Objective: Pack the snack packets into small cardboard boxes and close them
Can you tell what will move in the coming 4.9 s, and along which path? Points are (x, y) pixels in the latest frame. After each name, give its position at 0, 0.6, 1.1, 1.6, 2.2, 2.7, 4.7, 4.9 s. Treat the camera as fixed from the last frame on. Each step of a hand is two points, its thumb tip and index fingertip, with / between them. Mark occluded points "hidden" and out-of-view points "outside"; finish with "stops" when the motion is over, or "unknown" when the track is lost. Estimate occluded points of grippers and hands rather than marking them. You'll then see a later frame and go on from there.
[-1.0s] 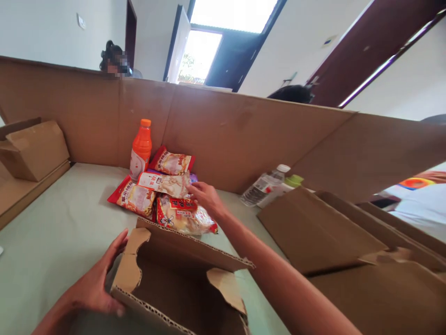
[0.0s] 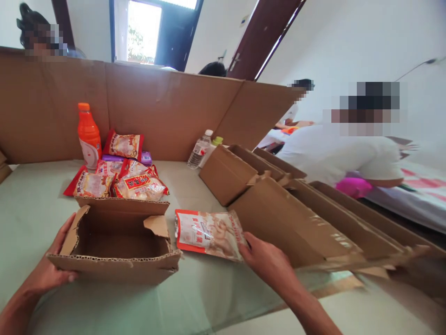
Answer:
small cardboard box: (117, 244) (121, 245) (120, 245) (123, 247) (125, 248) (125, 247) (130, 265) (131, 264)
white and beige snack packet: (209, 234) (192, 232) (197, 229) (193, 229) (188, 230) (188, 233) (101, 255) (110, 254)
left hand: (74, 272)/(74, 214) (75, 276)/(79, 216) (73, 276)/(78, 217) (72, 278)/(80, 219) (74, 278)/(80, 217) (72, 281)/(80, 217) (73, 297)/(87, 224) (74, 296)/(88, 224)
right hand: (242, 243)/(241, 249) (207, 236)/(216, 248) (218, 225)/(216, 223) unknown

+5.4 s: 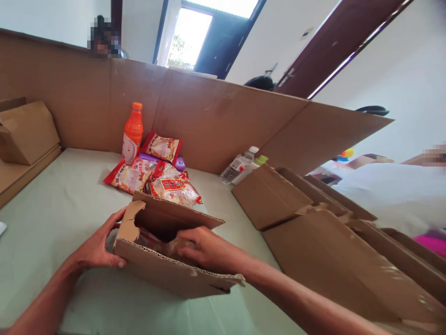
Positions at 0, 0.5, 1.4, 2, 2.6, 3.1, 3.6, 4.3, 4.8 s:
small cardboard box: (174, 253) (174, 251) (172, 246) (174, 247) (169, 250) (169, 249) (174, 248) (143, 253) (24, 193)
white and beige snack packet: (160, 246) (159, 243) (180, 236) (180, 236) hidden hidden hidden hidden hidden
left hand: (121, 268)/(128, 208) (124, 268)/(129, 208) (125, 261)/(126, 205) (129, 240)/(125, 210) (131, 238)/(139, 224) (131, 236)/(143, 221) (139, 268)/(145, 223) (102, 295)/(105, 243) outside
right hand: (180, 250)/(178, 256) (179, 245)/(179, 252) (210, 219)/(199, 221) (240, 269)/(218, 244) (209, 267)/(197, 243) (213, 266)/(196, 240) unknown

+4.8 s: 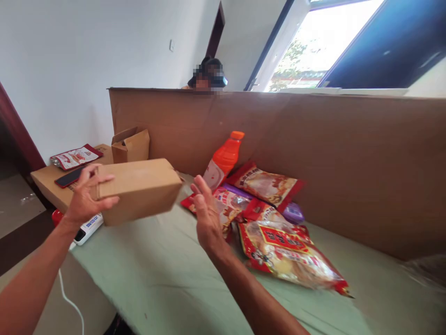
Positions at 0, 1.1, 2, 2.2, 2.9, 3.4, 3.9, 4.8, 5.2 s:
small cardboard box: (138, 189) (140, 171) stops
large red rice cracker packet: (289, 254) (289, 254) (289, 254) (289, 254) (289, 254) (289, 254) (289, 254) (340, 282) hidden
right hand: (198, 197)/(195, 180) (164, 234)/(157, 235) unknown

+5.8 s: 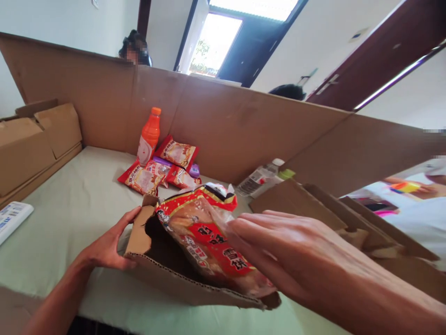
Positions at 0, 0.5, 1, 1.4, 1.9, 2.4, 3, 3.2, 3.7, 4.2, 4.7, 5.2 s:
small cardboard box: (195, 265) (194, 268) (196, 270) (199, 272) (206, 265) (210, 260) (217, 254) (205, 252) (204, 256) (207, 257) (204, 281) (204, 256)
large red rice cracker packet: (213, 240) (214, 246) (211, 244) (204, 238) (170, 251) (187, 252) (216, 251) stops
left hand: (138, 270)/(141, 208) (141, 273)/(146, 210) (130, 251)/(141, 203) (145, 222)/(151, 191) (144, 220)/(145, 198) (133, 245)/(145, 228) (162, 277)/(168, 235) (157, 248)/(163, 225) (156, 251)/(168, 231) (154, 264)/(163, 281) (138, 295)/(144, 321) (158, 240)/(161, 220)
right hand: (232, 234)/(242, 256) (232, 243)/(231, 259) (222, 234)/(251, 261) (221, 236)/(240, 259) (183, 255)/(182, 263) (197, 251)/(176, 245) (324, 318)/(287, 268) (306, 332)/(258, 259) (258, 330)/(247, 264) (283, 304)/(276, 279) (270, 282)/(244, 273) (284, 273)/(264, 260)

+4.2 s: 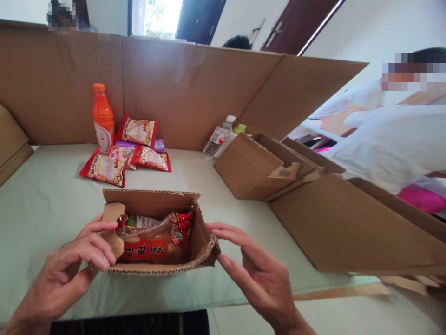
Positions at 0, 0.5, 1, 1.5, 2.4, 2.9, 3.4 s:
small cardboard box: (155, 234) (156, 256) (154, 234) (152, 236) (150, 236) (150, 244) (87, 241)
left hand: (96, 261)/(104, 275) (93, 293)/(97, 316) (110, 233)/(109, 213) (112, 239)/(124, 216) (114, 275)/(125, 237) (119, 285)/(125, 246) (49, 272)/(45, 242)
right hand: (219, 253)/(211, 234) (205, 239)/(190, 237) (216, 227)/(201, 220) (183, 252)/(171, 223) (189, 233)/(179, 237) (192, 245)/(179, 239) (118, 207)/(107, 205)

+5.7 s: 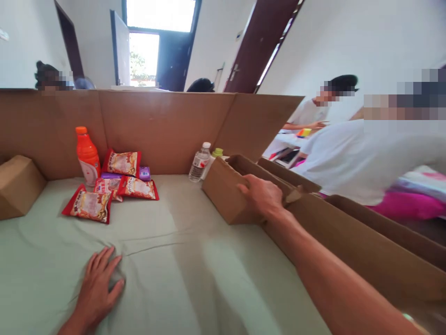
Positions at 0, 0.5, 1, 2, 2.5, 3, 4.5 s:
small cardboard box: (237, 190) (120, 287) (67, 310) (72, 272) (102, 303) (90, 318) outside
small red snack packet: (88, 205) (88, 205) (88, 205) (112, 220) (163, 239) (175, 220) (106, 286)
left hand: (117, 277)/(121, 257) (72, 312)/(84, 245) (80, 316)/(88, 231) (54, 334)/(81, 247) outside/(77, 242) outside/(74, 241) outside/(86, 249)
right hand: (230, 179)/(235, 187) (178, 289)/(180, 298) (153, 302)/(153, 300) (126, 213)/(127, 217) (169, 240)/(175, 242) (187, 220)/(198, 234) (135, 288)/(141, 295)

